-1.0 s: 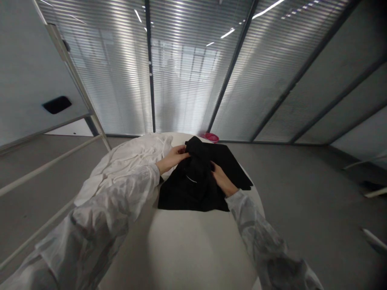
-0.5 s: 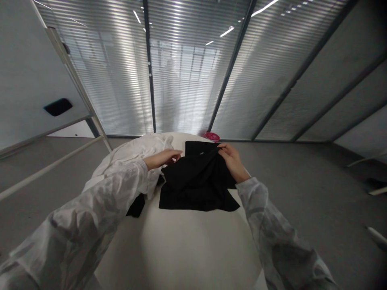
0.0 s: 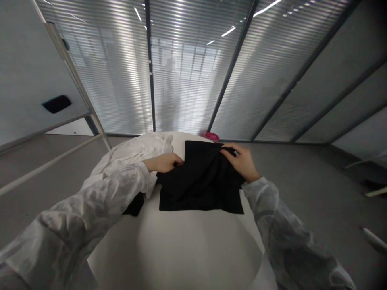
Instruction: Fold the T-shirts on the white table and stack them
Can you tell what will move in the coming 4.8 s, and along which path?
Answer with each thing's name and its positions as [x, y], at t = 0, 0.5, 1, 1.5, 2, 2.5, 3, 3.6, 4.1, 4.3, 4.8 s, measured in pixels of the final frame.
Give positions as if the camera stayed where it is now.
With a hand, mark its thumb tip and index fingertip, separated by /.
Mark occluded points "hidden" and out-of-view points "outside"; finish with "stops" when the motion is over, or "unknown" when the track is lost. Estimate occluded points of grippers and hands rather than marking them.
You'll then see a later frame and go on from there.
black T-shirt with white Nike logo: [201, 183] [197, 183] [196, 186] [185, 193] [182, 218] [194, 197] [194, 180] [192, 182] [188, 181] [187, 182] [186, 179]
left hand: [180, 171]/[180, 173] [168, 151]/[163, 153] [164, 166]/[163, 166] [157, 211]/[170, 192] [147, 227]/[162, 217] [158, 159]/[155, 160] [161, 150]/[153, 143] [154, 144]/[148, 148] [152, 144]/[149, 146] [152, 159]/[146, 156] [141, 161]/[137, 156]
right hand: [221, 150]/[221, 149] [216, 159]/[219, 152] [218, 176]/[219, 172] [196, 208]/[194, 190] [204, 203]/[203, 192] [207, 162]/[207, 161] [207, 158]/[214, 149] [215, 150]/[215, 153] [217, 151]/[222, 147] [204, 169]/[210, 166] [220, 174]/[221, 173]

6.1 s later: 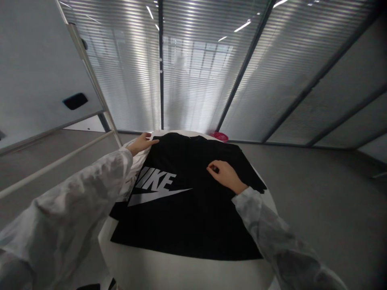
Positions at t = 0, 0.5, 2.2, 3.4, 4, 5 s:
black T-shirt with white Nike logo: [184, 196] [184, 196] [184, 196] [182, 198] [190, 199] [195, 200]
left hand: [160, 143]/[154, 139] [169, 139]/[168, 141] [147, 134]/[140, 130] [152, 182]/[145, 181] [162, 209]/[171, 199] [176, 243]/[187, 201]
right hand: [208, 169]/[209, 171] [210, 169]/[210, 170] [210, 171]/[209, 168] [186, 152]/[188, 146] [193, 148]/[192, 142] [193, 151]/[196, 146]

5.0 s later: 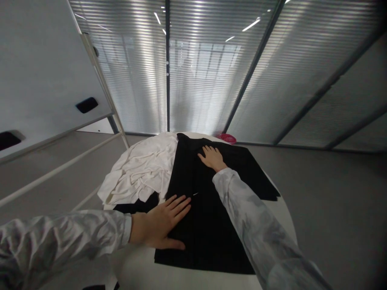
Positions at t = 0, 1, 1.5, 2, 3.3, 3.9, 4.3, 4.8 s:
black T-shirt with white Nike logo: [203, 205] [203, 205] [205, 205] [204, 204] [195, 200] stops
left hand: [183, 251]/[194, 207] [181, 252]/[193, 208] [185, 243]/[194, 209] [198, 152]/[191, 155] [192, 146]/[188, 138] [194, 161]/[191, 154] [190, 163]/[187, 152] [168, 229]/[181, 217]
right hand: [199, 154]/[202, 149] [220, 139]/[221, 130] [205, 161]/[209, 155] [210, 169]/[217, 168] [209, 234]/[208, 235] [212, 166]/[215, 159] [218, 171]/[215, 164] [234, 236]/[220, 220]

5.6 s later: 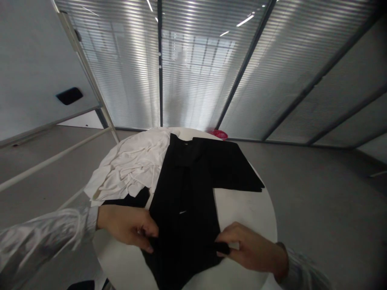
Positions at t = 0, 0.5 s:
black T-shirt with white Nike logo: [184, 211] [187, 177]
left hand: [147, 258]/[144, 251] [173, 148]/[171, 153]
right hand: [216, 254]/[219, 261] [209, 157]/[210, 162]

